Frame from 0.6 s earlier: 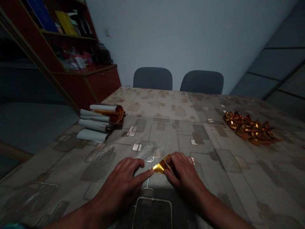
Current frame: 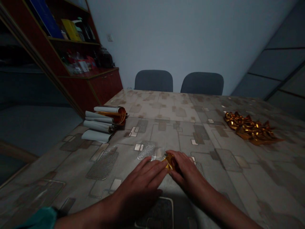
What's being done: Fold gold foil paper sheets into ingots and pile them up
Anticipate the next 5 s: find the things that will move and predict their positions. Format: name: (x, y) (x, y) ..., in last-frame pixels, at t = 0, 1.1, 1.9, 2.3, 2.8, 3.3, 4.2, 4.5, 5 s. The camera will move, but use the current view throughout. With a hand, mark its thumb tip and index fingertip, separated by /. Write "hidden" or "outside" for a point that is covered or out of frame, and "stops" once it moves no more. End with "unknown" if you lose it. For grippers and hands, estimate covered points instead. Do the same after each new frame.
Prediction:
folded gold foil sheet: (169, 163) (171, 165) (165, 166) (165, 173) (165, 171) (164, 170) (164, 175) (163, 173) (167, 175)
left hand: (152, 184)/(168, 171) (160, 185)/(175, 176) (162, 161)/(161, 153) (164, 164)/(163, 163) (162, 162)/(160, 158) (159, 161)/(156, 159) (153, 173)/(159, 181) (153, 173)/(160, 180) (161, 183)/(169, 185)
right hand: (171, 170)/(165, 155) (177, 159)/(172, 156) (172, 164)/(177, 166) (170, 165)/(177, 173) (168, 165)/(176, 169) (170, 167)/(172, 168) (176, 170)/(171, 171) (178, 165)/(172, 166) (171, 173)/(170, 173)

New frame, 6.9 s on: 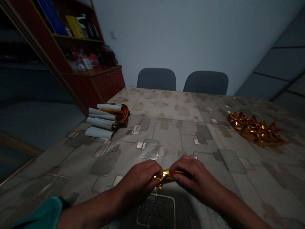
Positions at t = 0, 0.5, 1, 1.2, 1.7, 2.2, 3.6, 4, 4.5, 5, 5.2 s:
folded gold foil sheet: (165, 176) (166, 175) (166, 175) (165, 176) (165, 174) (165, 175) (166, 174) (166, 172) (164, 173) (166, 173) (163, 167)
right hand: (174, 175)/(171, 178) (174, 173)/(172, 175) (171, 172)/(172, 175) (171, 172)/(173, 176) (170, 172)/(173, 174) (169, 171)/(171, 173) (169, 170)/(171, 170) (172, 171)/(171, 169) (173, 170)/(171, 170) (172, 169)/(168, 169) (172, 168)/(171, 171)

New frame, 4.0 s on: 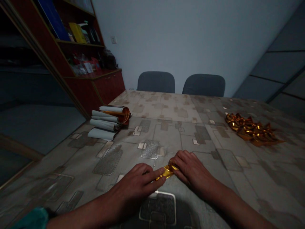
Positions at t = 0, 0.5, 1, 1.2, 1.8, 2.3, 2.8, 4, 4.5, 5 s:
folded gold foil sheet: (166, 172) (164, 172) (166, 173) (164, 167) (164, 166) (164, 160) (164, 162) (166, 167) (166, 167) (168, 170)
left hand: (149, 186)/(169, 180) (157, 180)/(162, 180) (163, 173)/(162, 174) (163, 172)/(168, 163) (163, 172)/(165, 152) (155, 148)/(164, 154) (165, 160)/(159, 162) (164, 162)/(158, 166) (162, 160)/(155, 163) (166, 163)/(158, 166)
right hand: (171, 171)/(171, 169) (173, 170)/(170, 169) (172, 169)/(168, 169) (172, 167)/(171, 171) (172, 167)/(170, 167) (175, 166)/(176, 168) (174, 166)/(172, 169) (174, 166)/(172, 173) (176, 164)/(177, 174) (174, 164)/(170, 168)

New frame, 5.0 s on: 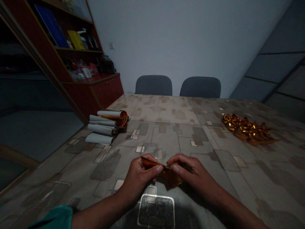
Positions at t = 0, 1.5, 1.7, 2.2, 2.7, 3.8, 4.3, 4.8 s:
folded gold foil sheet: (167, 173) (171, 176) (170, 177) (172, 180) (171, 181) (165, 168) (162, 168) (161, 167)
left hand: (164, 166)/(157, 169) (164, 172)/(166, 172) (166, 174)/(165, 175) (167, 179)/(164, 181) (169, 177)/(167, 183) (165, 167)/(161, 164) (168, 172)/(166, 168) (166, 170)/(164, 166)
right hand: (172, 166)/(168, 171) (175, 172)/(176, 177) (175, 172)/(175, 176) (177, 174)/(175, 178) (175, 176)/(174, 179) (174, 177)/(168, 179) (175, 172)/(172, 179) (174, 173)/(172, 179)

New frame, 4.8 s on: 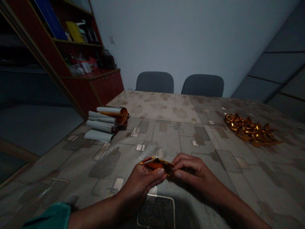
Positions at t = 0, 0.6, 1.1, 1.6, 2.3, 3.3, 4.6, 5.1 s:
left hand: (167, 170)/(164, 166) (171, 171)/(164, 170) (172, 174)/(167, 170) (170, 170)/(165, 167) (171, 174)/(164, 173) (171, 171)/(166, 169) (170, 170)/(163, 170) (170, 169)/(163, 168)
right hand: (175, 173)/(173, 179) (173, 172)/(175, 175) (168, 175)/(171, 180) (172, 172)/(173, 175) (170, 177)/(174, 183) (171, 176)/(171, 169) (171, 173)/(171, 173) (168, 177)/(170, 174)

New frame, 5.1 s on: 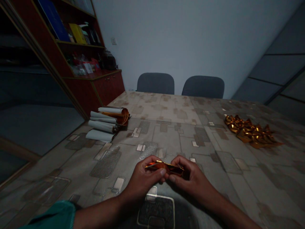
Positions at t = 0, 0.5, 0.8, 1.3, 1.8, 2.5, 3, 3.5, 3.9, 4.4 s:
folded gold foil sheet: (165, 167) (166, 168) (168, 169) (168, 168) (168, 169) (170, 173) (170, 179) (169, 167) (169, 169) (168, 173)
left hand: (170, 169)/(163, 168) (171, 170)/(164, 169) (170, 172)/(162, 167) (172, 173)/(163, 170) (171, 172)/(162, 169) (168, 175)/(169, 163) (171, 181)/(173, 169) (169, 168)/(168, 169) (168, 168)/(166, 171) (171, 172)/(167, 176)
right hand: (168, 177)/(171, 174) (169, 175)/(171, 173) (168, 185)/(172, 178) (170, 176)/(172, 174) (168, 180)/(172, 177) (180, 165)/(172, 165) (173, 178)/(172, 178) (173, 168)/(173, 174) (180, 177)/(168, 174) (174, 183)/(170, 184)

